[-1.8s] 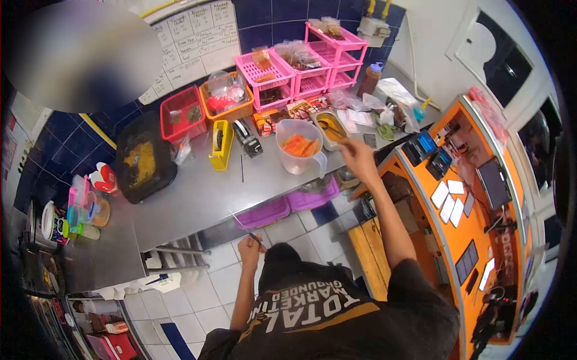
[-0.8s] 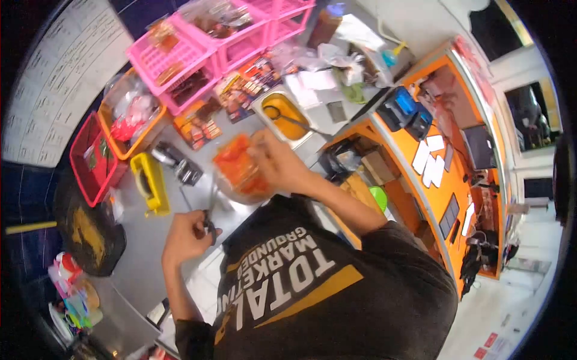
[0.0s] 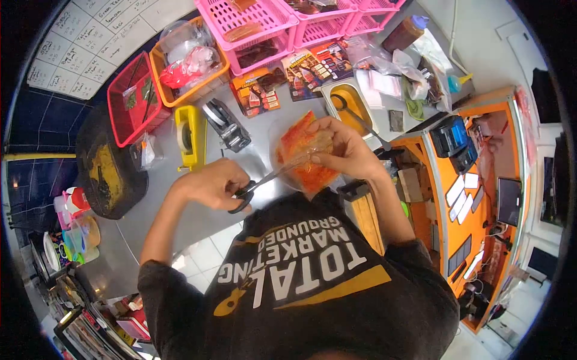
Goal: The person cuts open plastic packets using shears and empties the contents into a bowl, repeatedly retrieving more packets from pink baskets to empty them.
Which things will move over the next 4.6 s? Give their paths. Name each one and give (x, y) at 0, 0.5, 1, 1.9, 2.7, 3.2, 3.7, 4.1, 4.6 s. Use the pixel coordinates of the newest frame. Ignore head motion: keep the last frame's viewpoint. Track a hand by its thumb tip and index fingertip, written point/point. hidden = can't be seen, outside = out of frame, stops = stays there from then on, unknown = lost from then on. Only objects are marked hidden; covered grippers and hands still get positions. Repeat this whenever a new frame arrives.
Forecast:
black-handled scissors: (255, 184) (265, 180) (269, 178) (280, 178) (289, 175) (291, 170) (254, 178) stops
joined orange sauce packets: (307, 155) (308, 154) (309, 154) (302, 163) (300, 168) (298, 169) (310, 165) (307, 166) (274, 73)
left hand: (247, 211)/(226, 195) (252, 198)/(236, 190) (258, 197)/(237, 185) (261, 194)/(250, 184) (268, 193)/(251, 185) (275, 190)/(264, 180) (251, 189)/(240, 189) (282, 153)/(284, 126) (272, 75)/(272, 61)
right hand: (315, 158)/(309, 131) (316, 163)/(307, 133) (315, 165)/(305, 133) (310, 179)/(294, 145) (302, 184)/(282, 150) (299, 181)/(280, 147) (316, 175)/(296, 137) (308, 170)/(291, 134) (325, 104)/(336, 86)

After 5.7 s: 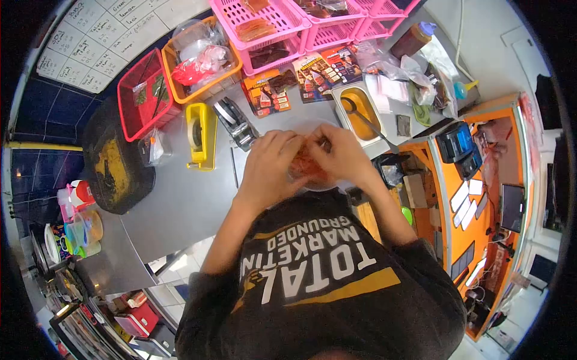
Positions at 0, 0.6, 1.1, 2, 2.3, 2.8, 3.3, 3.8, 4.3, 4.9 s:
black-handled scissors: (266, 176) (266, 176) (266, 176) (259, 177) (245, 181) (276, 180) (281, 179) (283, 181) (288, 178) (296, 181)
joined orange sauce packets: (307, 160) (301, 142) (308, 146) (321, 140) (324, 141) (318, 152) (316, 152) (314, 157) (312, 162) (306, 171)
left hand: (304, 167)/(304, 137) (295, 121)/(293, 121) (258, 156)/(254, 153) (259, 188)/(251, 185) (254, 197)/(251, 193) (264, 202)/(254, 197) (269, 201)/(257, 195) (268, 202)/(259, 198) (273, 205)/(264, 200) (281, 205)/(280, 198)
right hand: (313, 141)/(315, 143) (318, 146)/(321, 138) (310, 155)/(305, 136) (326, 151)/(317, 121) (330, 151)/(318, 120) (329, 161)/(310, 132) (330, 164)/(309, 136) (325, 172)/(304, 140) (323, 181)/(302, 144) (318, 185)/(298, 156)

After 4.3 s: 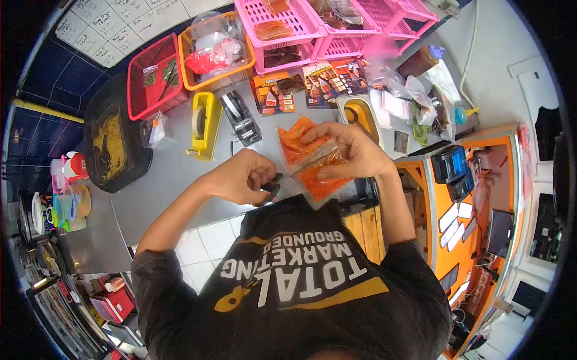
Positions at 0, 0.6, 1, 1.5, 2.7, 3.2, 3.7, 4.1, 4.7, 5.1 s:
black-handled scissors: (287, 174) (294, 178) (298, 174) (302, 166) (255, 175) (255, 175) (255, 175) (257, 175) stops
joined orange sauce packets: (313, 159) (306, 167) (304, 170) (297, 168) (314, 138) (270, 5) (278, 25) (272, 28) stops
left hand: (269, 197)/(261, 191) (277, 198)/(277, 192) (282, 194)/(283, 190) (290, 187)/(296, 169) (318, 150)/(315, 124) (265, 7)/outside (267, 33)/(267, 19) (255, 189)/(251, 180) (255, 194)/(256, 193) (264, 191)/(260, 194)
right hand: (321, 179)/(306, 141) (316, 182)/(300, 151) (313, 189)/(296, 157) (305, 184)/(288, 151) (322, 114)/(335, 99) (356, 129)/(359, 118) (329, 158)/(327, 156) (326, 161)/(326, 155) (310, 148)/(321, 140) (314, 159)/(313, 147)

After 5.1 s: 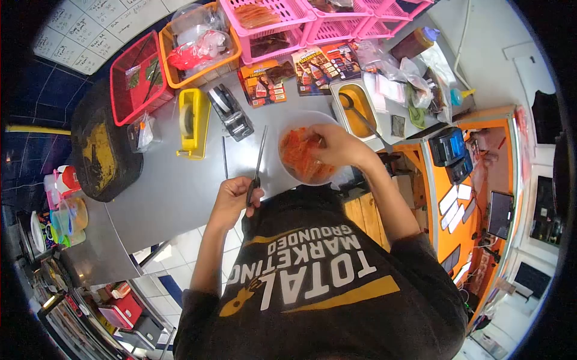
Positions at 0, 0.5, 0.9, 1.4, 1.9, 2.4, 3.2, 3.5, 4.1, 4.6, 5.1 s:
black-handled scissors: (257, 174) (262, 173) (265, 171) (259, 182) (273, 176) (276, 177) (284, 177) (286, 177) (293, 179) (297, 180) (298, 174)
joined orange sauce packets: (303, 153) (307, 153) (308, 158) (323, 148) (319, 152) (318, 156) (315, 161) (312, 165) (307, 169) stops
left hand: (260, 189)/(257, 192) (266, 190)/(260, 192) (269, 189)/(261, 189) (253, 206)/(238, 199) (267, 200)/(251, 191) (261, 197)/(250, 191) (266, 198)/(253, 188) (266, 198)/(257, 189) (276, 201)/(271, 190) (283, 198)/(275, 191) (284, 192)/(278, 188)
right hand: (310, 151)/(309, 138) (314, 146)/(315, 132) (314, 158)/(309, 150) (335, 160)/(320, 125) (333, 163)/(320, 126) (329, 167)/(317, 128) (327, 175)/(311, 133) (323, 179)/(306, 134) (316, 187)/(297, 144) (310, 189)/(292, 148) (306, 188)/(288, 145)

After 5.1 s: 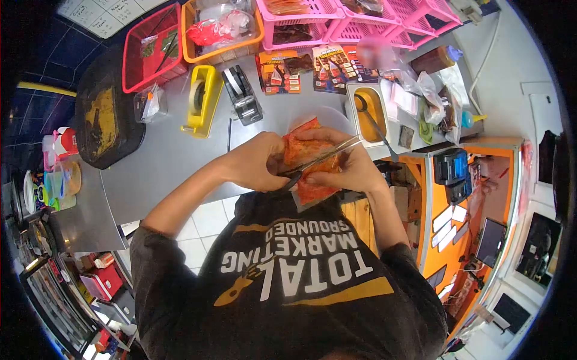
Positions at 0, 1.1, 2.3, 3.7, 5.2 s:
black-handled scissors: (303, 167) (251, 168) (249, 174) (249, 174) (249, 166)
joined orange sauce packets: (312, 163) (343, 154) (314, 91) outside outside
left hand: (287, 183)/(282, 178) (245, 188)/(237, 179) (274, 84)/(302, 74) outside (253, 188)/(246, 183)
right hand: (311, 182)/(300, 136) (339, 157)/(338, 127) (315, 83)/(325, 60) outside (359, 120)/(356, 122)

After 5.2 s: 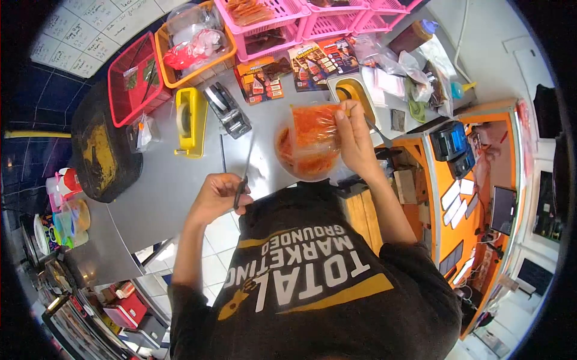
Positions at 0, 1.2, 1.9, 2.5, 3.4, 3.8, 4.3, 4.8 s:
black-handled scissors: (245, 177) (274, 171) (268, 172) (274, 173) (290, 177) (298, 178) (304, 174) (283, 183)
joined orange sauce packets: (315, 135) (306, 133) (309, 150) (312, 156) (305, 169) (304, 174) (301, 170) (312, 167)
left hand: (249, 198)/(242, 195) (258, 191)/(249, 185) (253, 196)/(241, 190) (258, 197)/(246, 190) (269, 200)/(268, 191) (275, 197)/(265, 186) (278, 194)/(264, 182) (263, 206)/(256, 196)
right hand: (339, 114)/(336, 116) (328, 107)/(329, 104) (323, 161)/(314, 131) (321, 169)/(307, 131) (317, 187)/(300, 149) (312, 190)/(292, 151) (307, 189)/(290, 144) (315, 182)/(300, 136)

